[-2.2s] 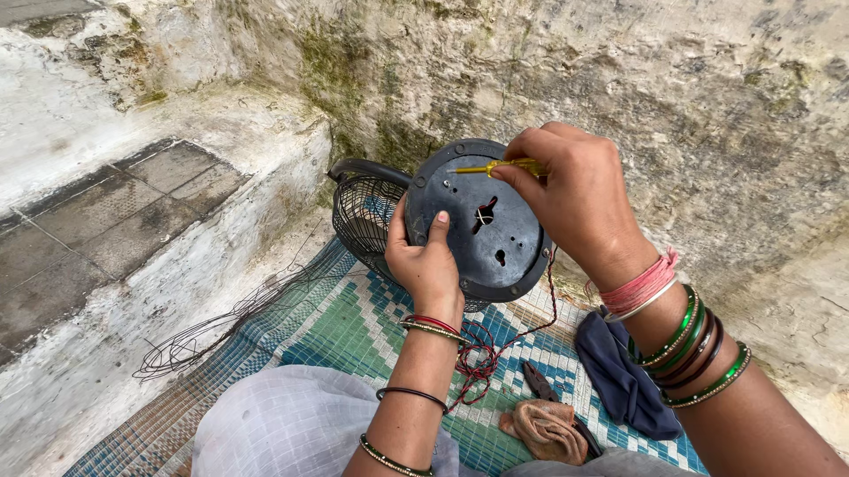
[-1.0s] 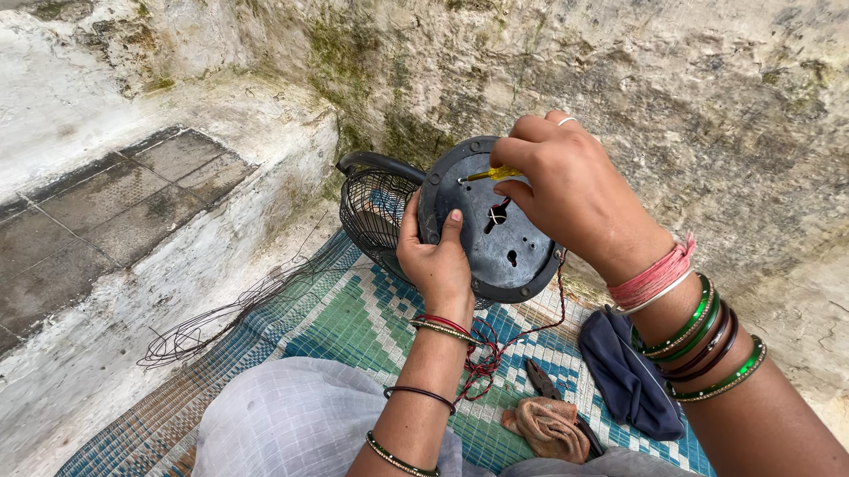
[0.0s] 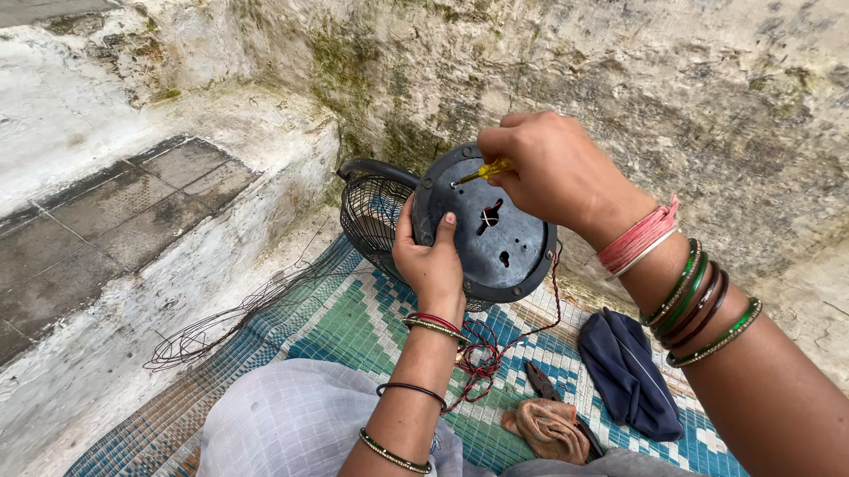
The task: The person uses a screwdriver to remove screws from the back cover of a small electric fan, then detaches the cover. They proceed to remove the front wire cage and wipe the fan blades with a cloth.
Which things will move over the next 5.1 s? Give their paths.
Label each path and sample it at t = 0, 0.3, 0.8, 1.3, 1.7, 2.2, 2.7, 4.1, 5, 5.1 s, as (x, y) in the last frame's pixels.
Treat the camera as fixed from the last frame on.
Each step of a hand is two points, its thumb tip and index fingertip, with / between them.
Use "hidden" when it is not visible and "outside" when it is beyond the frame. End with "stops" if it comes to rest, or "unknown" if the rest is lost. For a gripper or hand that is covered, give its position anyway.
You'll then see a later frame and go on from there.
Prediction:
small black electric fan: (471, 225) (474, 226) (472, 226) (473, 226) (473, 225) (473, 229) (470, 222) (459, 204) (448, 185) (447, 185)
yellow screwdriver: (494, 168) (481, 169) (483, 164) (471, 173) (473, 171) (481, 167) (538, 164) (542, 232) (530, 204) (529, 203)
left hand: (453, 213)/(423, 188) (460, 211)/(428, 186) (453, 209)/(425, 186) (455, 207)/(427, 185) (453, 207)/(425, 185) (455, 211)/(427, 187) (444, 211)/(415, 189) (412, 185)/(402, 174) (385, 164)/(389, 156) (384, 163)/(388, 154)
right hand: (502, 172)/(495, 159) (492, 169)/(491, 162) (495, 164)/(493, 152) (486, 167)/(485, 161) (481, 165)/(486, 152) (500, 171)/(488, 155) (524, 174)/(537, 157) (527, 232)/(534, 217) (520, 222)/(534, 200) (518, 221)/(533, 199)

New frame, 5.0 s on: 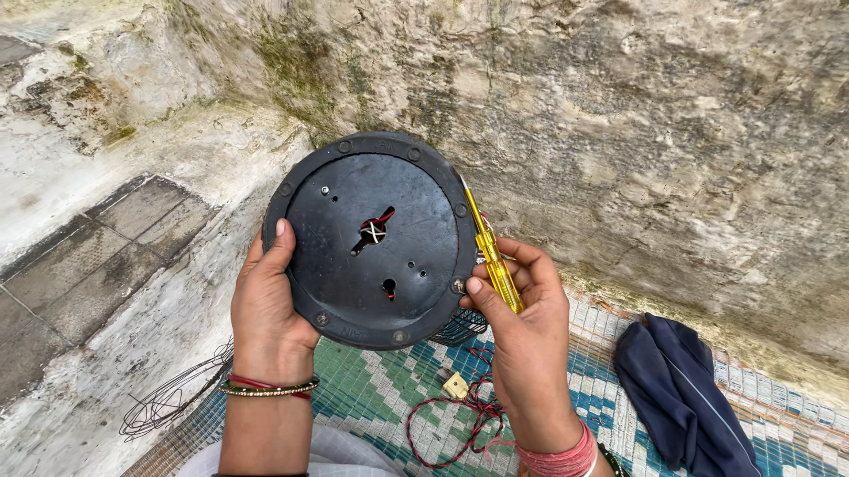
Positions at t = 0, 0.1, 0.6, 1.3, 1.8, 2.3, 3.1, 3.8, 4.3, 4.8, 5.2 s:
small black electric fan: (371, 240) (369, 240) (363, 237) (371, 240) (390, 247) (387, 251) (377, 260) (395, 251) (397, 237) (406, 240) (404, 246)
yellow screwdriver: (490, 253) (491, 252) (501, 251) (497, 263) (525, 324) (482, 349) (468, 325) (421, 355) (514, 374) (610, 423) outside
dark pliers: (578, 446) (578, 446) (578, 446) (578, 446) (578, 446) (578, 446) (578, 446) (578, 446) (578, 446) (578, 446) (571, 430)
left hand: (281, 223)/(293, 207) (280, 222)/(293, 204) (272, 214)/(288, 196) (282, 215)/(301, 199) (318, 218)/(301, 198) (302, 205)/(289, 210) (300, 216)/(291, 218) (430, 325)/(315, 196) (435, 331)/(399, 237) (442, 333)/(404, 247) (442, 340)/(403, 254)
right hand: (474, 283)/(496, 244) (471, 282)/(495, 243) (454, 282)/(488, 241) (458, 286)/(494, 253) (473, 294)/(497, 264) (468, 303)/(499, 254) (425, 365)/(492, 239) (441, 344)/(512, 237) (452, 327)/(519, 233) (591, 374)/(589, 357) (571, 450)/(598, 437)

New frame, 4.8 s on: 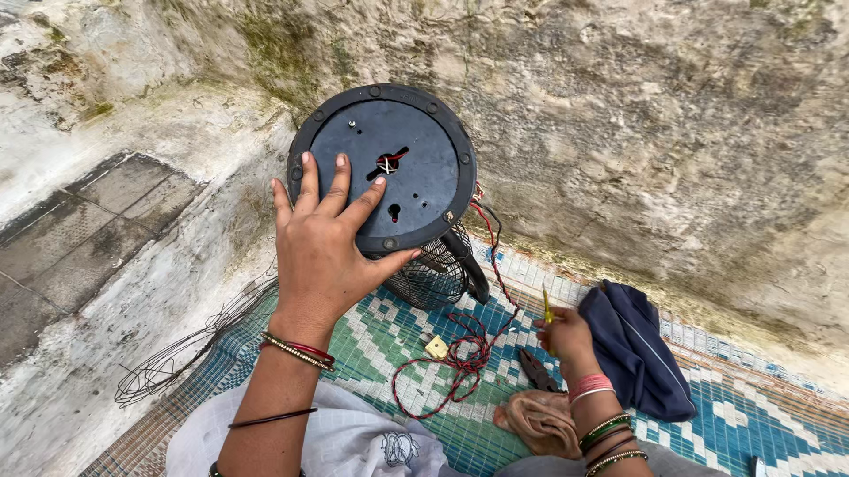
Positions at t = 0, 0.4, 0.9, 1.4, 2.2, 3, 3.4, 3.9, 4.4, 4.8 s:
small black electric fan: (386, 179) (384, 182) (382, 185) (388, 211) (384, 218) (375, 218) (374, 219) (367, 222) (366, 222) (373, 227)
yellow screwdriver: (547, 309) (541, 334) stops
dark pliers: (541, 379) (531, 371) (570, 327) (486, 345) (456, 324) (479, 321) (479, 316) (544, 356) (550, 373) (545, 350)
tan cloth: (540, 421) (540, 421) (523, 407) (515, 402) (489, 386) stops
left hand: (417, 257)/(384, 185) (418, 261)/(383, 188) (429, 278)/(383, 189) (385, 222)/(328, 147) (340, 183)/(305, 155) (309, 174)/(304, 169) (309, 176)/(304, 168) (302, 177)/(297, 166) (300, 175)/(299, 168) (308, 179)/(305, 169)
right hand: (547, 319)/(546, 306) (530, 387)/(554, 376) (569, 318)/(574, 320) (486, 318)/(492, 315) (447, 293)/(464, 288) (469, 283)/(482, 279) (467, 292)/(480, 281) (532, 347)/(543, 345) (542, 373)/(556, 372) (524, 309)/(522, 300)

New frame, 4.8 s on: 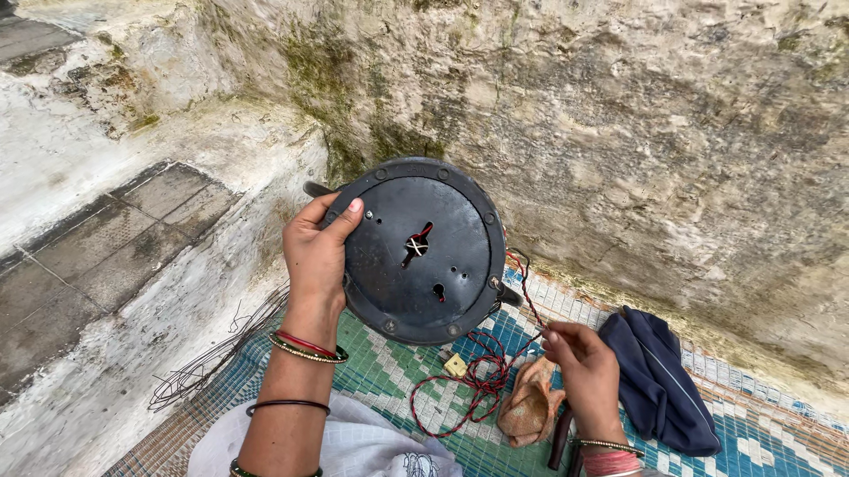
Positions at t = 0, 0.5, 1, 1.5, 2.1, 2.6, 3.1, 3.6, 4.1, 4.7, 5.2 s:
small black electric fan: (415, 250) (404, 249) (393, 210) (390, 212) (399, 220) (408, 233) (412, 236) (411, 239) (408, 239) (413, 239) (417, 240)
tan cloth: (531, 404) (531, 404) (531, 404) (531, 404) (531, 404) (531, 404) (540, 385) (504, 391) stops
small metal screw: hidden hidden hidden hidden hidden hidden hidden hidden (484, 295) (452, 266) (453, 267)
left hand: (359, 204)/(355, 194) (348, 202)/(345, 194) (337, 162)/(336, 158) (333, 164)/(334, 158) (347, 168)/(350, 159) (358, 176)/(362, 167) (363, 183)/(363, 171) (360, 186)/(361, 173) (357, 184)/(360, 173) (363, 185)/(366, 174) (367, 187)/(366, 174)
right hand: (554, 337)/(552, 328) (468, 285)/(485, 273) (452, 245)/(469, 234) (447, 252)/(474, 219) (517, 190)/(526, 119) (570, 253)/(546, 251) (536, 398)/(547, 379) (431, 417)/(426, 412) (500, 313)/(498, 304) (460, 274)/(463, 260) (458, 274)/(465, 261)

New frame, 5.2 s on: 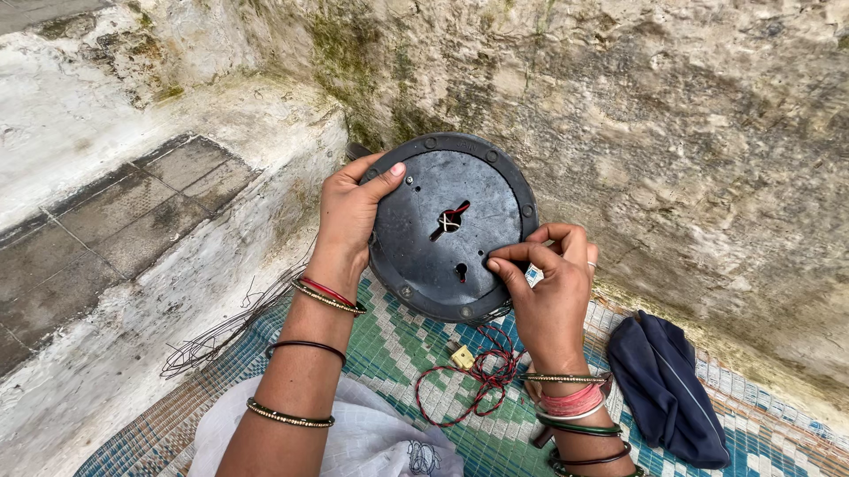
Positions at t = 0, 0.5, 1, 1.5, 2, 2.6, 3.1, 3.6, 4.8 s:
left hand: (400, 168)/(399, 155) (409, 168)/(408, 155) (413, 172)/(410, 157) (411, 172)/(408, 158) (410, 174)/(405, 158) (403, 170)/(402, 157) (407, 168)/(404, 154) (406, 171)/(402, 157) (370, 192)/(385, 155)
right hand: (490, 267)/(499, 253) (498, 262)/(514, 254) (495, 257)/(520, 266) (502, 268)/(507, 261) (502, 267)/(500, 255) (502, 266)/(506, 257) (497, 269)/(502, 260) (498, 267)/(506, 259) (504, 268)/(518, 266)

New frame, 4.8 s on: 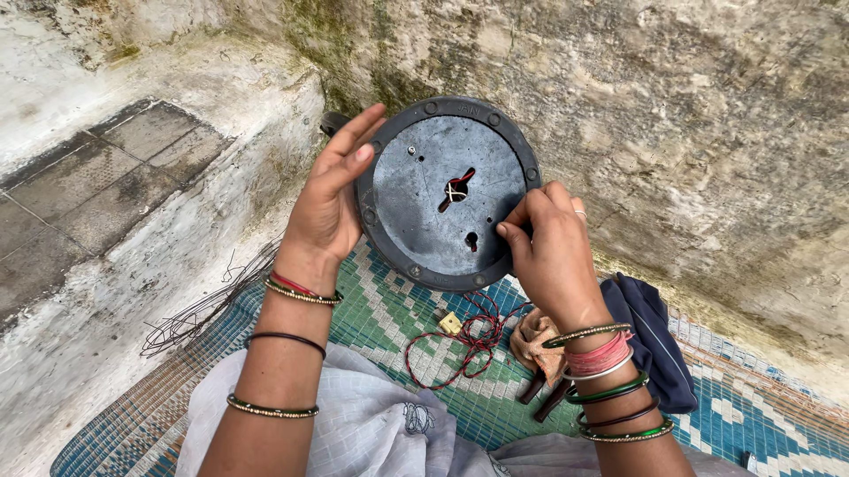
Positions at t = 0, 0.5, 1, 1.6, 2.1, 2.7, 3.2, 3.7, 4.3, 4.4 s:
small black electric fan: (447, 193) (443, 203) (438, 199) (446, 187) (447, 179) (446, 179) (450, 182) (455, 183) (453, 174) (453, 173)
small metal screw: hidden hidden (492, 221) (495, 213) (489, 203) (485, 207) (489, 208) (492, 219) hidden hidden
left hand: (368, 148)/(379, 111) (421, 217)/(401, 183) (488, 271)/(400, 168) (489, 280)/(403, 141) (483, 271)/(407, 127) (482, 267)/(406, 131) (488, 268)/(412, 131) (491, 271)/(421, 133) (486, 258)/(419, 120) (491, 259)/(421, 116)
right hand: (503, 228)/(517, 225) (503, 227)/(517, 223) (503, 222)/(517, 219) (505, 214)/(515, 210) (497, 203)/(512, 199) (492, 208)/(504, 201) (494, 207)/(510, 209) (497, 220)/(510, 210) (541, 200)/(544, 201) (535, 199)/(537, 202)

